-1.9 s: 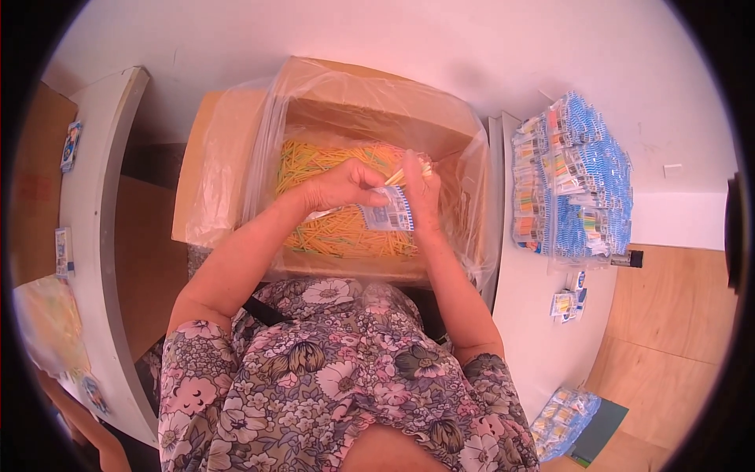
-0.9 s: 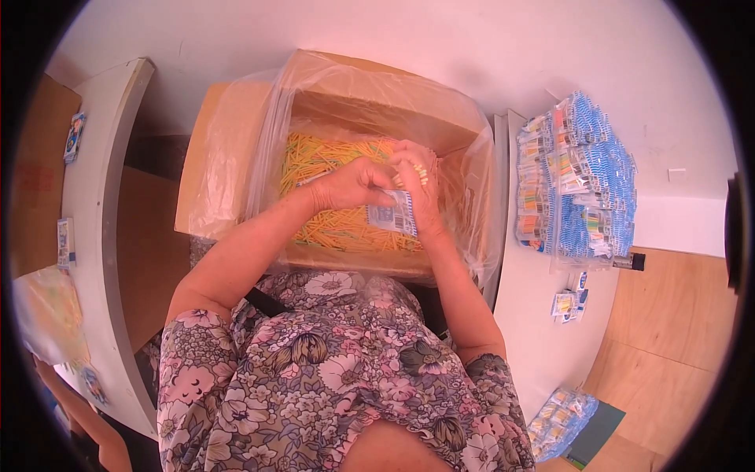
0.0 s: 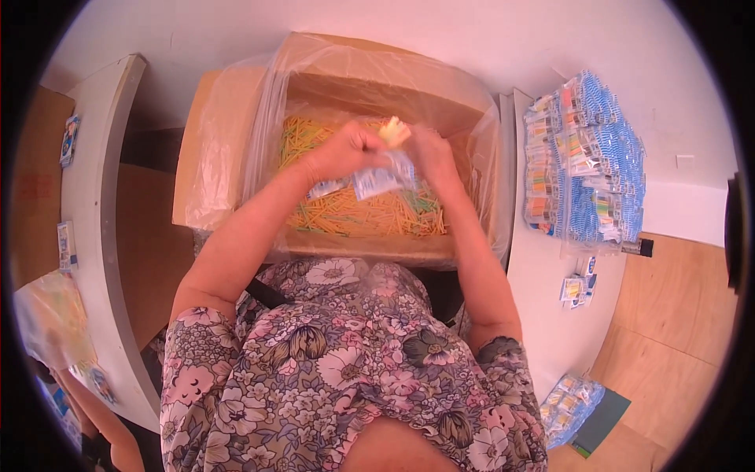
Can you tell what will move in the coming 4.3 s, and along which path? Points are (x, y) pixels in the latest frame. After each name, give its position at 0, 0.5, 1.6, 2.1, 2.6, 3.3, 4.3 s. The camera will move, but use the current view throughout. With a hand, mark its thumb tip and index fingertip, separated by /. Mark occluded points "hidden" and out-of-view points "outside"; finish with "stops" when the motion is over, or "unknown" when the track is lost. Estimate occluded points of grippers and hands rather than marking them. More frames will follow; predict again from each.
clear packet with blue striped edges: (385, 176) (385, 170) (388, 182) (386, 166) (390, 186) (385, 167) (383, 208)
bundle of yellow sticks: (393, 133) (389, 129) (393, 142) (380, 131) (403, 147) (441, 201) (410, 169)
left hand: (384, 169)/(392, 166) (385, 159)/(392, 158) (388, 172)/(394, 170) (388, 157)/(393, 155) (390, 178)/(398, 175) (388, 159)/(392, 159) (383, 199)/(387, 202)
right hand: (407, 147)/(404, 148) (410, 195)/(412, 188) (394, 159)/(397, 119) (376, 161)/(386, 117) (387, 139)/(395, 144) (428, 185)/(436, 196) (409, 146)/(415, 158)

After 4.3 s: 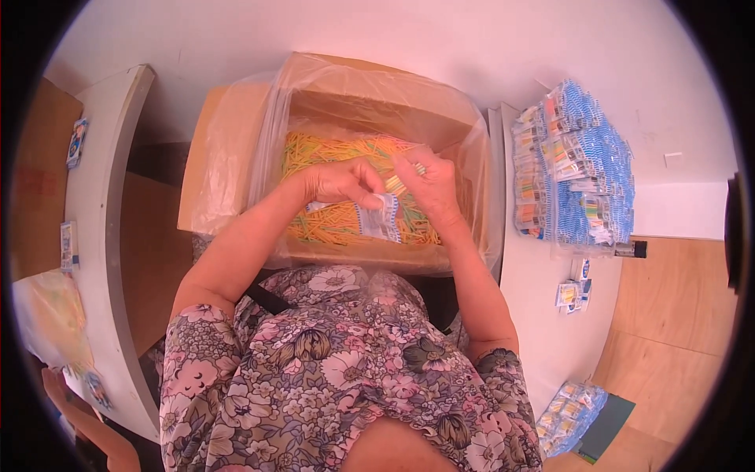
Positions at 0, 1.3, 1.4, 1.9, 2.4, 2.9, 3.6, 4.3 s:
clear packet with blue striped edges: (379, 217) (392, 184) (390, 183) (388, 194) (393, 184) (391, 192) (396, 181) (571, 294)
bundle of yellow sticks: (403, 179) (418, 170) (412, 170) (423, 162) (414, 235) (423, 185) hidden hidden
left hand: (379, 208)/(382, 211) (386, 183)/(393, 180) (386, 180)/(392, 178) (385, 185)/(388, 188) (382, 184)/(385, 179) (383, 194)/(390, 189) (385, 175)/(390, 179) (313, 188)/(315, 170)
right hand: (402, 158)/(409, 170) (411, 147)/(418, 157) (407, 144)/(418, 156) (420, 145)/(431, 156) (405, 223)/(411, 223) (411, 163)/(417, 176) (412, 159)/(417, 149) (574, 302)/(584, 292)

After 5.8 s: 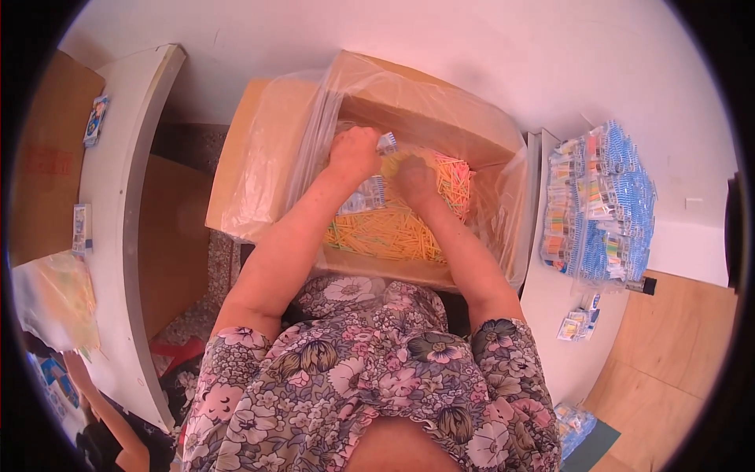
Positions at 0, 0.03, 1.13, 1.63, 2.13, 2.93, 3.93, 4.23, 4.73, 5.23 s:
clear packet with blue striped edges: (385, 144) (385, 144) (391, 137) (389, 141) (390, 148) (429, 205) (438, 231) (433, 231) (423, 203) (423, 203)
bundle of yellow sticks: hidden hidden hidden (429, 162) (432, 166) (483, 189) (447, 202) (453, 202) (435, 256) (453, 239)
left hand: (369, 154)/(370, 145) (369, 154)/(370, 145) (384, 148)/(382, 135) (386, 148)/(383, 139) (391, 152)/(394, 144) (427, 213)/(435, 201) (431, 233)/(437, 227) (430, 228)/(438, 223) (423, 200)/(431, 195) (424, 194)/(425, 197)
right hand: (404, 175)/(405, 169) (405, 175)/(407, 168) (425, 178)/(423, 175) (417, 164)/(417, 166) (415, 169)/(418, 168) (473, 176)/(461, 179) (457, 198)/(451, 180) (438, 193)/(443, 199) (430, 244)/(438, 246) (444, 222)/(453, 230)

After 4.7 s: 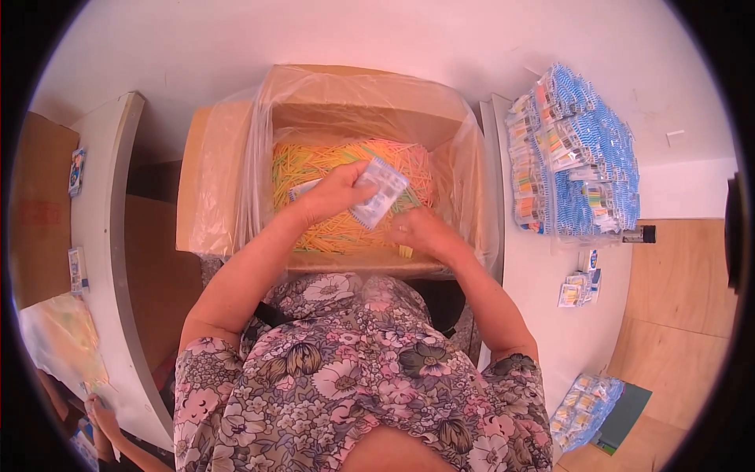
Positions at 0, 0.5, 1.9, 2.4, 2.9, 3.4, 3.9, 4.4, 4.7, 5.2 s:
clear packet with blue striped edges: (377, 192) (377, 191) (389, 177) (377, 169) (371, 154) (380, 166) (379, 169) (363, 162) (511, 264) (572, 292)
bundle of yellow sticks: (405, 244) (413, 222) (387, 184) (373, 177) (368, 162) (374, 173) (375, 178) hidden hidden hidden
single green stick: hidden hidden hidden hidden hidden (442, 147) (398, 151) hidden hidden hidden
left hand: (376, 189)/(385, 183) (375, 183)/(379, 185) (378, 176)/(386, 176) (369, 166)/(376, 166) (358, 150)/(367, 149) (368, 164)/(374, 164) (370, 167)/(377, 166) (355, 167)/(358, 171) (327, 151)/(332, 152) (311, 203)/(305, 181)
right hand: (397, 233)/(407, 234) (400, 206)/(411, 213) (408, 158)/(407, 151) (414, 178)/(411, 172) (402, 217)/(404, 208) (439, 145)/(439, 142) (395, 153)/(392, 145) (382, 178)/(388, 157) (532, 274)/(538, 262) (589, 294)/(602, 294)

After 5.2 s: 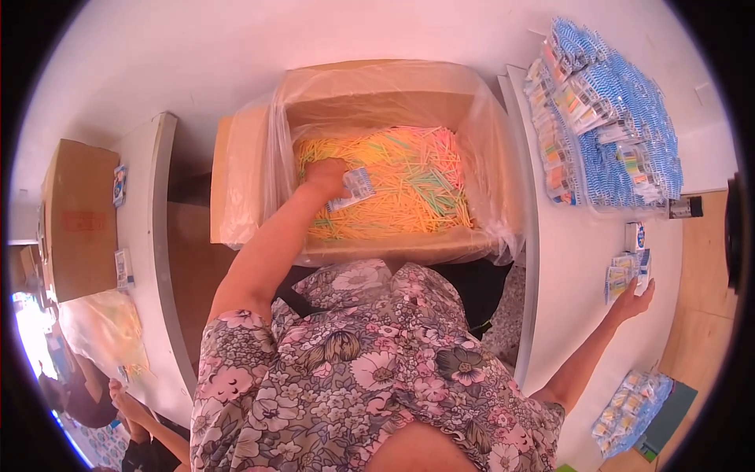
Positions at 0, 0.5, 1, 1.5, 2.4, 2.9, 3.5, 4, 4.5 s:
clear packet with blue striped edges: (357, 182) (366, 184) (380, 146) (380, 140) (377, 143) (383, 171) (393, 198) (390, 192) (385, 203)
bundle of green and multicolored sticks: hidden hidden hidden hidden (425, 129) (435, 132) (410, 151) (403, 154) (418, 163)
left hand: (345, 194)/(338, 174) (352, 180)/(354, 173) (373, 151)/(371, 147) (372, 143)/(369, 138) (369, 147)/(366, 144) (379, 163)/(383, 161) (388, 194)/(395, 188) (390, 190)/(396, 184) (381, 199)/(383, 194)
right hand: (638, 280)/(652, 279) (438, 193)/(438, 174) (451, 172)/(452, 167) (459, 178)/(461, 175) (413, 127)/(416, 130) (425, 113)/(429, 126) (395, 145)/(390, 153) (383, 145)/(394, 151) (388, 151)/(400, 163)

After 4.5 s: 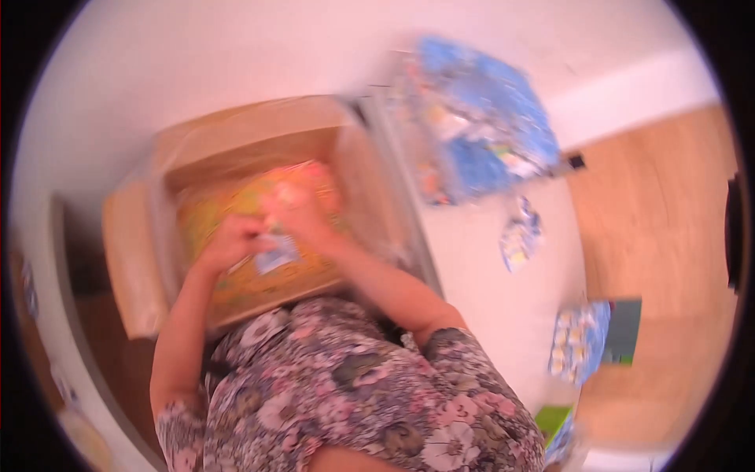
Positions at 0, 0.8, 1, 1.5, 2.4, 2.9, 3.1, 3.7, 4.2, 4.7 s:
clear packet with blue striped edges: (276, 251) (277, 209) (277, 213) (279, 212) (317, 223) (513, 247) (503, 250) (497, 264) (524, 189) hidden
bundle of green and multicolored sticks: (299, 207) (327, 217) (306, 202) (300, 194) (316, 229) (510, 249) (501, 252) hidden hidden hidden
small stack of filled packets: (517, 245) (517, 245) (517, 245) (517, 245) (517, 245) (517, 245) (512, 244) (503, 262) (529, 183) (486, 139)
left hand: (271, 248)/(271, 243) (268, 218)/(270, 213) (269, 221)/(272, 215) (271, 221)/(274, 216) (260, 224)/(265, 215) (255, 231)/(260, 225) (282, 228)/(286, 221) (294, 230)/(299, 224) (268, 237)/(272, 231) (250, 231)/(251, 228)
right hand: (267, 201)/(280, 209) (305, 193)/(317, 201) (288, 178)/(300, 189) (284, 172)/(299, 183) (335, 218)/(335, 207) (519, 244)/(528, 240) (509, 245)/(524, 235) (500, 264)/(515, 254) (529, 188)/(535, 171) (493, 133)/(505, 119)

